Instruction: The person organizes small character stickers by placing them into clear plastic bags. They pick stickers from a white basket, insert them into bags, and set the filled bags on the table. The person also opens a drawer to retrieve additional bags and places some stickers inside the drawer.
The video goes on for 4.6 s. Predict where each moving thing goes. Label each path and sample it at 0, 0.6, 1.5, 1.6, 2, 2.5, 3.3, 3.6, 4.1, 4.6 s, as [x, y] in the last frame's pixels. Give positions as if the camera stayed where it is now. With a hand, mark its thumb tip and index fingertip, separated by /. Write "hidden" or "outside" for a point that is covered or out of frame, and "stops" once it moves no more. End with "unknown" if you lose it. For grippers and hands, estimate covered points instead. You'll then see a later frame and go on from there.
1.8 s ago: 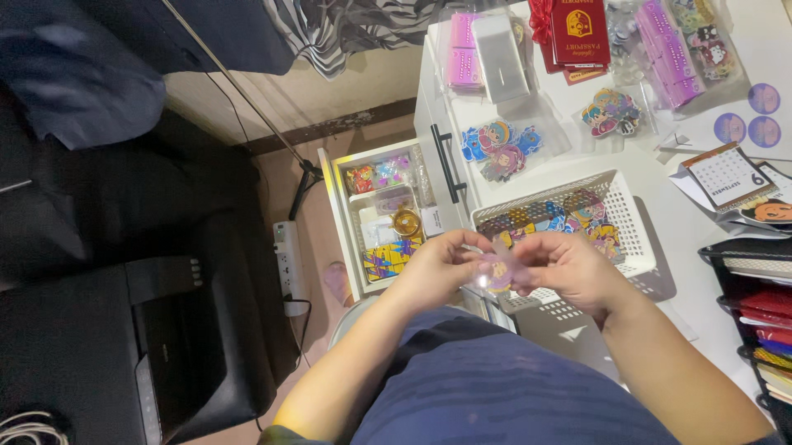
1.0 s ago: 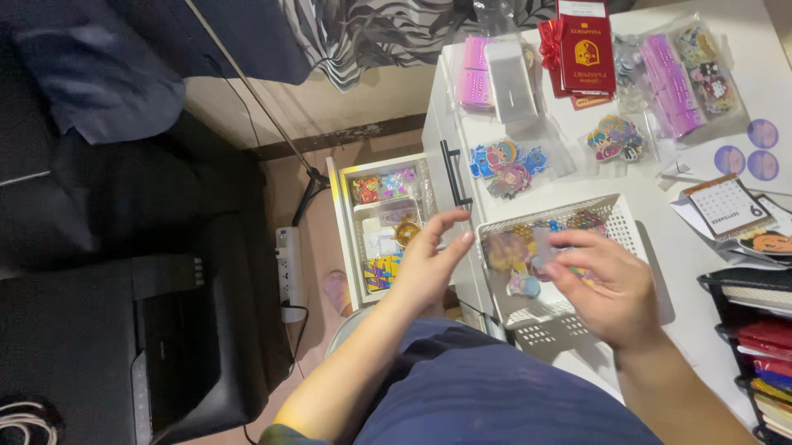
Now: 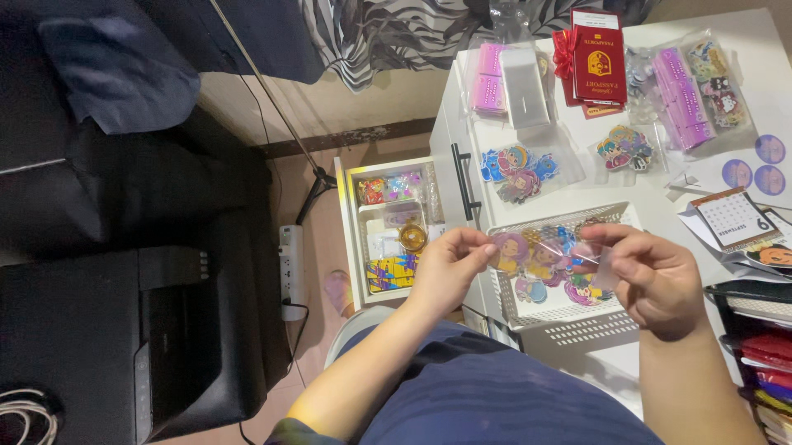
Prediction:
clear bag with purple-haired character stickers: [535, 255] [529, 253] [517, 260] [514, 266] [523, 271] [516, 271] [472, 238] [458, 244] [451, 185] [473, 167]
left hand: [494, 248]/[488, 246] [491, 238]/[493, 231] [511, 246]/[505, 235] [519, 258]/[511, 241] [517, 270]/[504, 242] [523, 274]/[523, 251] [471, 255]/[466, 227] [424, 232]/[427, 226] [418, 175]/[415, 150] [440, 158]/[431, 124]
right hand: [617, 265]/[611, 266] [559, 280]/[566, 265] [541, 271]/[541, 265] [530, 278]/[526, 269] [543, 282]/[544, 273] [533, 278]/[539, 271] [475, 249]/[482, 244] [481, 242]/[487, 238] [487, 207]/[496, 203] [478, 186]/[510, 171]

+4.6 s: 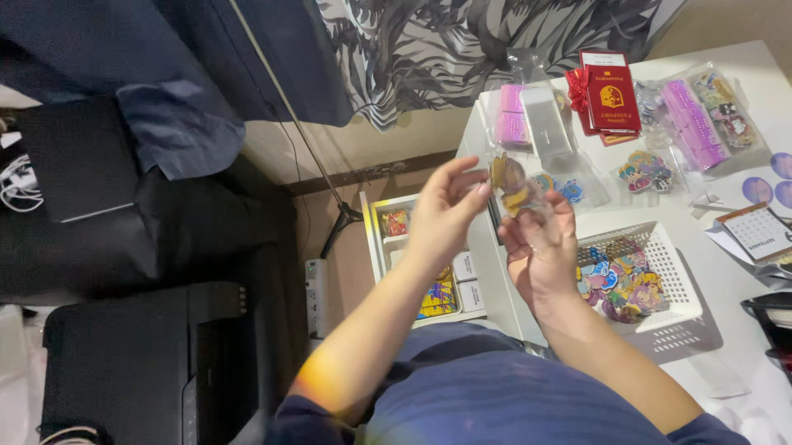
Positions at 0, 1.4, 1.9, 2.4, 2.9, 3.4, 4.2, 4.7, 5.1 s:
clear bag with purple-haired character stickers: [516, 194] [546, 204] [539, 202] [522, 199] [534, 211] [515, 221] [432, 208] [372, 276] [381, 305]
left hand: [489, 188]/[477, 159] [531, 184]/[522, 198] [527, 196]/[518, 202] [479, 177]/[479, 180] [514, 194]/[515, 189] [523, 218]/[495, 190] [429, 192]/[425, 169] [359, 263]/[351, 261] [370, 293]/[362, 293]
right hand: [522, 211]/[550, 197] [576, 213]/[571, 204] [552, 219]/[557, 212] [558, 216]/[562, 211] [552, 204]/[557, 205] [538, 229]/[538, 213] [535, 211]/[530, 200] [544, 218]/[542, 212] [433, 246]/[432, 245]

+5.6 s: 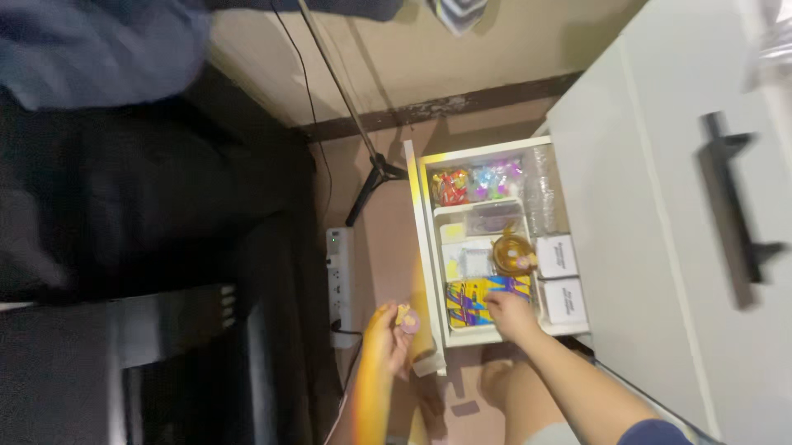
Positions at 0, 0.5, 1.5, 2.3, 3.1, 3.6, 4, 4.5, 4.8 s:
clear bag with purple-haired character stickers: [408, 323] [417, 299] [431, 287] [444, 286] [399, 302] [400, 301] [395, 303] [406, 290] [410, 287]
purple and yellow character sticker: [526, 261] [526, 261] [526, 261] [468, 265] hidden hidden hidden hidden hidden
left hand: [395, 306]/[393, 306] [409, 291]/[404, 281] [419, 268]/[428, 265] [443, 268]/[444, 269] [392, 288]/[397, 286] [395, 288]/[399, 287] [390, 290]/[395, 290] [398, 273]/[404, 273] [405, 267]/[410, 266]
right hand: [490, 304]/[485, 300] [457, 284]/[453, 281] [436, 286]/[431, 281] [477, 268]/[475, 266] [432, 223]/[428, 217] [432, 220]/[429, 216] [440, 226]/[429, 216] [428, 236]/[432, 234] [410, 294]/[409, 285]

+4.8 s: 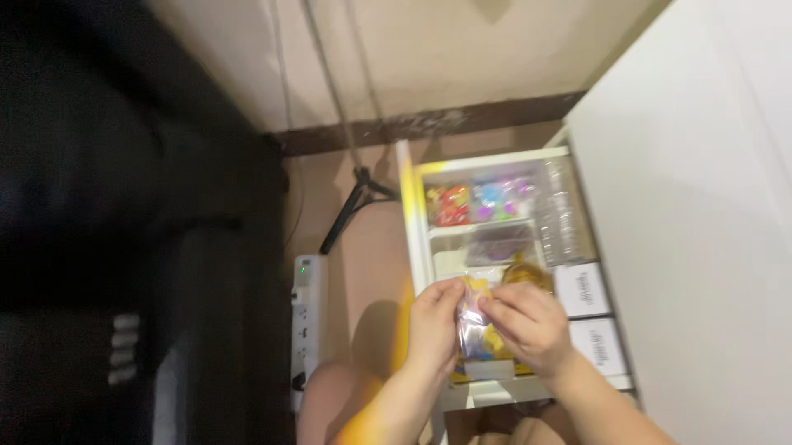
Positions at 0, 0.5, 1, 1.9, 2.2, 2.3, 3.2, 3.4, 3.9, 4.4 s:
clear bag with purple-haired character stickers: [475, 309] [603, 346] outside outside outside outside hidden hidden outside outside
left hand: [461, 285]/[466, 284] [637, 320]/[641, 316] outside unknown
right hand: [485, 314]/[482, 301] [676, 348]/[640, 335] outside unknown

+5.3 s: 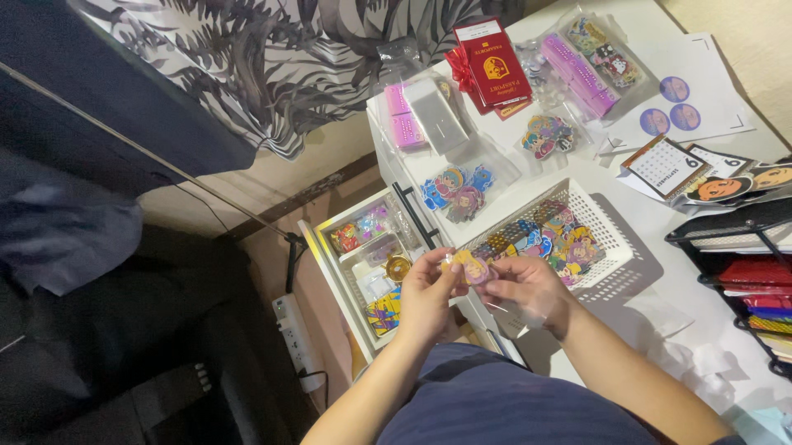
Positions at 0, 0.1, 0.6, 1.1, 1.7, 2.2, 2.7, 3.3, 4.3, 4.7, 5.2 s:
clear bag with purple-haired character stickers: [476, 271] [474, 269] [464, 270] [436, 263] [464, 208] stops
empty clear plastic bag: hidden hidden hidden hidden hidden hidden [454, 154] [488, 185] [459, 269] [464, 295] [408, 305]
left hand: [457, 264]/[452, 252] [453, 263]/[448, 251] [460, 272]/[452, 261] [423, 265]/[418, 263] [364, 290]/[360, 284] [353, 291]/[348, 283] [443, 167]/[451, 170] [477, 177]/[466, 164] [462, 282]/[455, 264] [460, 305]/[460, 296] [388, 304]/[391, 295]
right hand: [486, 287]/[483, 280] [493, 285]/[484, 276] [486, 270]/[486, 269] [467, 250]/[468, 212] [457, 152]/[453, 150] [451, 150]/[451, 149] [464, 154]/[461, 148] [477, 231]/[477, 226] [510, 179]/[526, 155] [524, 256]/[519, 240] [522, 301]/[512, 282]

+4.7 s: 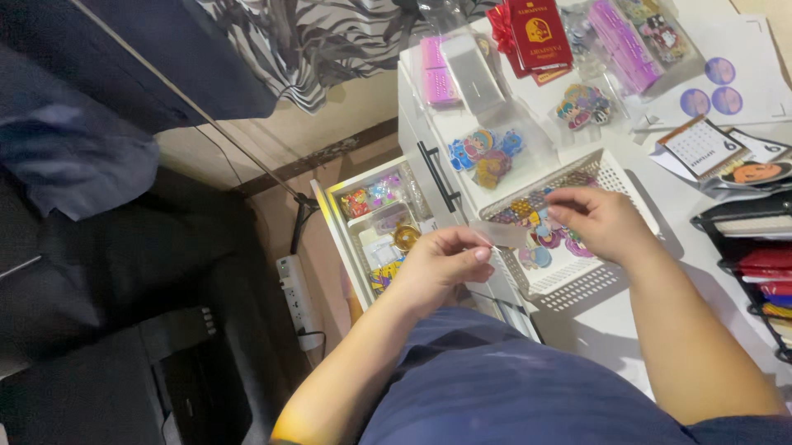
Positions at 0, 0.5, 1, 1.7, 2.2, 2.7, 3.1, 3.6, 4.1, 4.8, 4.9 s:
empty clear plastic bag: [493, 245] [430, 255] [454, 279] [449, 275] [452, 276] [478, 285] [490, 287] [491, 310] [470, 305] stops
light blue and pink character sticker: [535, 257] [535, 257] [537, 272] hidden hidden [557, 252] [522, 266] [509, 273] [471, 261] stops
left hand: [488, 253]/[487, 246] [410, 252]/[414, 244] [455, 272]/[437, 243] [447, 263]/[438, 244] [449, 265]/[439, 245] [481, 266]/[494, 256] [513, 281]/[506, 271] [511, 283]/[504, 279] [475, 269]/[467, 270] [472, 264]/[465, 270] [475, 263]/[466, 267]
right hand: [554, 215]/[550, 200] [540, 266]/[531, 248] [542, 271]/[545, 264] [542, 281]/[531, 269] [540, 288]/[534, 286] [556, 266]/[540, 223] [525, 280]/[515, 237] [524, 282]/[524, 260] [531, 287]/[534, 276] [534, 277]/[530, 275] [541, 258]/[531, 263]

